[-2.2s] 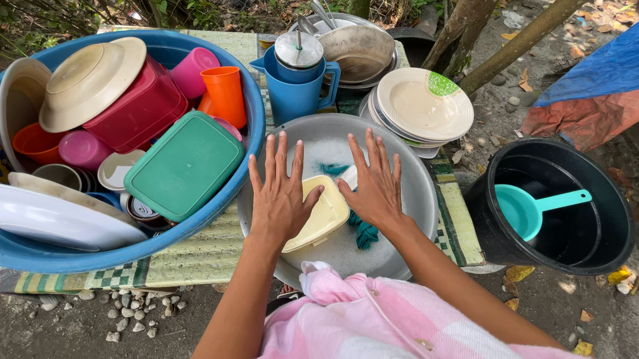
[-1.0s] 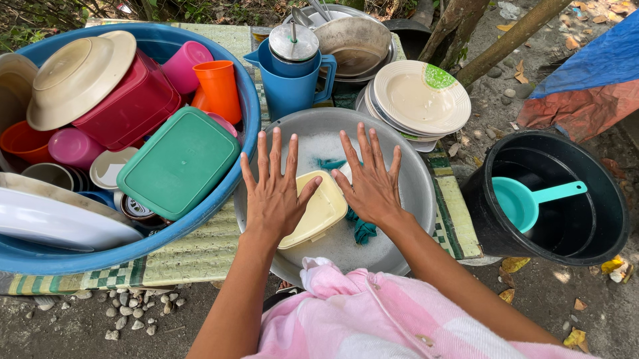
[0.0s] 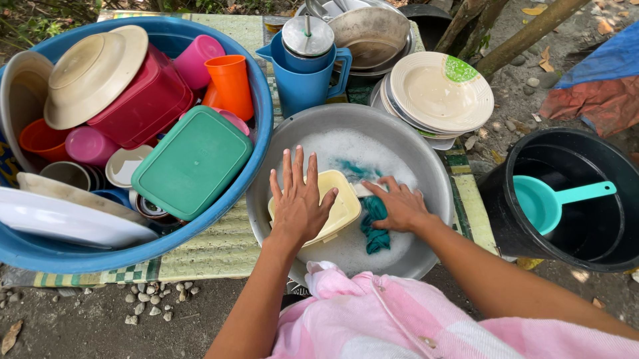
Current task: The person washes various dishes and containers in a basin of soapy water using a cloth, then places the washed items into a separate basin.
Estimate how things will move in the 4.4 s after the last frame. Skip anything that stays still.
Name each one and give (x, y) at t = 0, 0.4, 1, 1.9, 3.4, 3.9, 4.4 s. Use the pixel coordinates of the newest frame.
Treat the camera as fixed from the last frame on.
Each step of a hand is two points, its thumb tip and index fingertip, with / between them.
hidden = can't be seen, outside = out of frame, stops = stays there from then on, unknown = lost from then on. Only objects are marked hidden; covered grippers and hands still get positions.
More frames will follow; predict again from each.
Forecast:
teal dishcloth: (373, 219) (383, 206) (353, 158) (312, 159) (296, 197) (342, 157) (381, 151)
white soap bar: (365, 188) hidden hidden hidden (339, 180) hidden hidden
left hand: (334, 190)/(311, 156) (346, 168)/(319, 146) (337, 122)/(356, 138) (287, 118)/(296, 125) (291, 181)/(293, 181) (335, 134)/(314, 119) (377, 128)/(372, 123)
right hand: (376, 230)/(366, 185) (384, 193)/(378, 186) (357, 106)/(333, 125) (320, 148)/(308, 127) (344, 174)/(331, 171) (356, 134)/(325, 146) (387, 141)/(365, 142)

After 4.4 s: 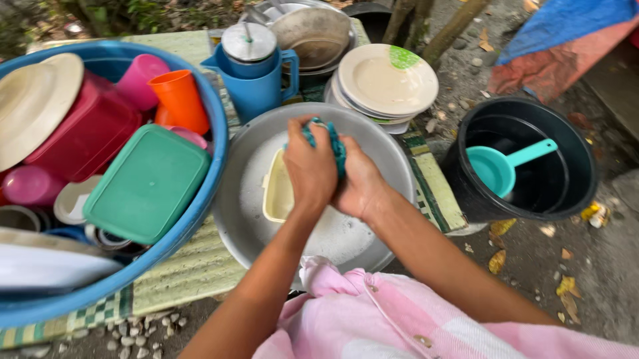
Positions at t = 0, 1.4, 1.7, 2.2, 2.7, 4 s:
cream plastic container: (284, 186) (311, 181) (302, 185) (274, 178) (285, 193) (296, 208)
teal dishcloth: (329, 146) (331, 199) (291, 206) (318, 208) (325, 213) (293, 188)
left hand: (319, 124)/(317, 121) (307, 203)/(288, 189) (271, 205)/(269, 182) (254, 204)/(248, 158) (259, 214)/(250, 187) (267, 215)/(261, 197)
right hand: (336, 136)/(315, 140) (305, 232)/(304, 200) (278, 223)/(280, 200) (309, 212)/(304, 195) (318, 224)/(304, 189) (299, 197)/(285, 152)

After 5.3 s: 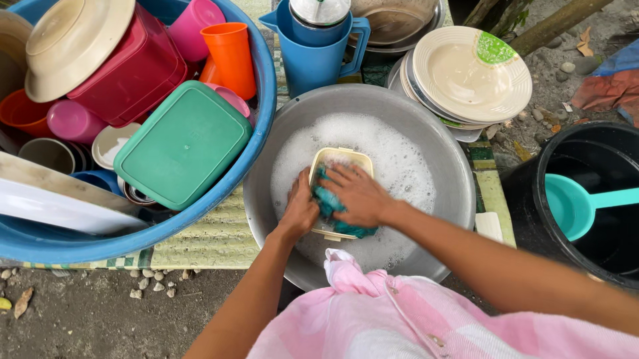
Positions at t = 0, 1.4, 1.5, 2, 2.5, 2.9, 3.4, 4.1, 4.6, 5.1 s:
cream plastic container: (340, 189) (348, 183) (347, 184) (342, 183) (332, 195) (325, 183) (335, 208) (333, 209) (359, 182) (336, 183)
teal dishcloth: (337, 204) (355, 195) (356, 198) (366, 201) (392, 182) (374, 188) (372, 150) (357, 143) (396, 136) (381, 178)
left hand: (314, 200)/(309, 165) (334, 192)/(321, 159) (338, 193)/(325, 164) (350, 229)/(311, 218) (368, 224)/(355, 219) (307, 130)/(308, 140) (335, 131)/(339, 163) (337, 117)/(338, 146) (392, 176)/(382, 171) (308, 139)/(318, 163)
right hand: (333, 215)/(323, 177) (338, 246)/(336, 196) (350, 244)/(342, 207) (363, 235)/(353, 194) (384, 208)/(376, 166) (370, 181)/(371, 170) (367, 112)/(375, 106) (337, 130)/(354, 120) (369, 115)/(371, 106) (366, 165)/(393, 125)

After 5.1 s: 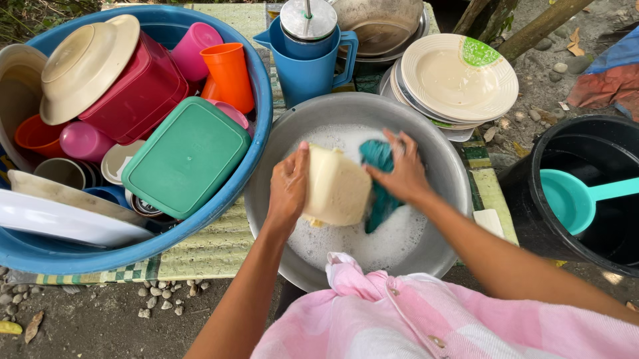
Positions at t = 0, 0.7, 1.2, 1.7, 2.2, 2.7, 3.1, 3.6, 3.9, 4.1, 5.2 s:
cream plastic container: (334, 185) (317, 183) (323, 172) (331, 179) (313, 170) (352, 159) (321, 190) (324, 171) (315, 170) (328, 178) (345, 159)
teal dishcloth: (379, 179) (341, 155) (343, 167) (360, 182) (372, 182) (306, 177) (364, 182) (376, 178) (365, 201) (379, 193) (387, 168)
left hand: (304, 145)/(317, 168) (283, 160)/(299, 169) (299, 148)/(321, 175) (310, 137)/(317, 161) (275, 152)/(279, 173) (289, 167)/(317, 158) (292, 200)/(309, 189) (283, 146)/(296, 156) (309, 173)/(309, 172) (321, 195)/(316, 174) (322, 142)/(334, 138)
right hand: (363, 168)/(386, 128) (337, 182)/(351, 158) (354, 130)/(362, 124) (368, 158)/(386, 139) (367, 198)/(378, 162) (302, 187)/(302, 164) (355, 139)/(357, 151) (367, 144)/(377, 145) (369, 219)/(373, 181) (370, 201)/(385, 174) (383, 115)/(360, 127)

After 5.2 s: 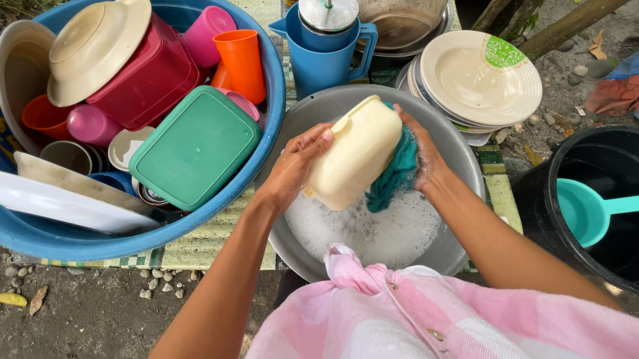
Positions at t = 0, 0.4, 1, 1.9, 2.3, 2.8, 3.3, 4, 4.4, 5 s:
cream plastic container: (353, 153) (350, 152) (325, 158) (372, 168) (359, 156) (361, 170) (353, 167) (359, 164) (338, 169) (318, 164)
teal dishcloth: (395, 165) (397, 127) (399, 153) (347, 156) (334, 172) (339, 195) (352, 169) (345, 162) (381, 139) (367, 174)
left hand: (331, 135)/(343, 131) (319, 118)/(345, 138) (296, 179)/(286, 158) (315, 171)/(310, 171) (314, 182)/(309, 171) (327, 187)/(322, 168) (322, 181)/(308, 158) (347, 210)/(336, 209) (350, 209)/(351, 202) (326, 203)/(325, 201)
right hand: (395, 109)/(371, 121) (388, 111)/(388, 116) (371, 193)/(395, 153) (318, 216)/(343, 181) (329, 211)/(342, 174) (341, 222)/(340, 178) (339, 202)/(351, 169) (356, 174)/(349, 149) (390, 197)/(391, 146) (361, 179)/(369, 161)

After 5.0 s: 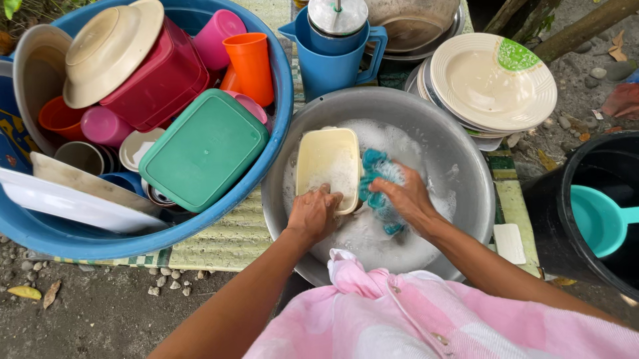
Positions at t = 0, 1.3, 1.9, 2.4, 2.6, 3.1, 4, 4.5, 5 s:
cream plastic container: (329, 171) (370, 158) (302, 99) (280, 85) (277, 82) (20, 163) (224, 82) stops
teal dishcloth: (379, 185) (422, 181) (393, 169) stops
green plastic container: (204, 151) (204, 151) (204, 151) (138, 156) (33, 115) (11, 196) (251, 117) stops
cream plate with green patch: (493, 82) (493, 82) (493, 82) (493, 82) (493, 82) (493, 82) (493, 82) (496, 76) (506, 69)
left hand: (335, 210)/(335, 208) (308, 114)/(331, 132) (174, 130)/(184, 130) (125, 157)/(125, 122) (55, 159)/(32, 93) (18, 177)/(14, 146) (366, 129)/(375, 124) (434, 150)/(439, 153) (313, 153)/(301, 157)
right hand: (372, 188)/(380, 169) (426, 144)/(412, 155) (346, 129)/(338, 120) (333, 119)/(327, 107) (335, 117)/(331, 106) (150, 128)/(121, 115) (477, 128)/(480, 126) (503, 105)/(505, 116) (465, 117)/(484, 116)

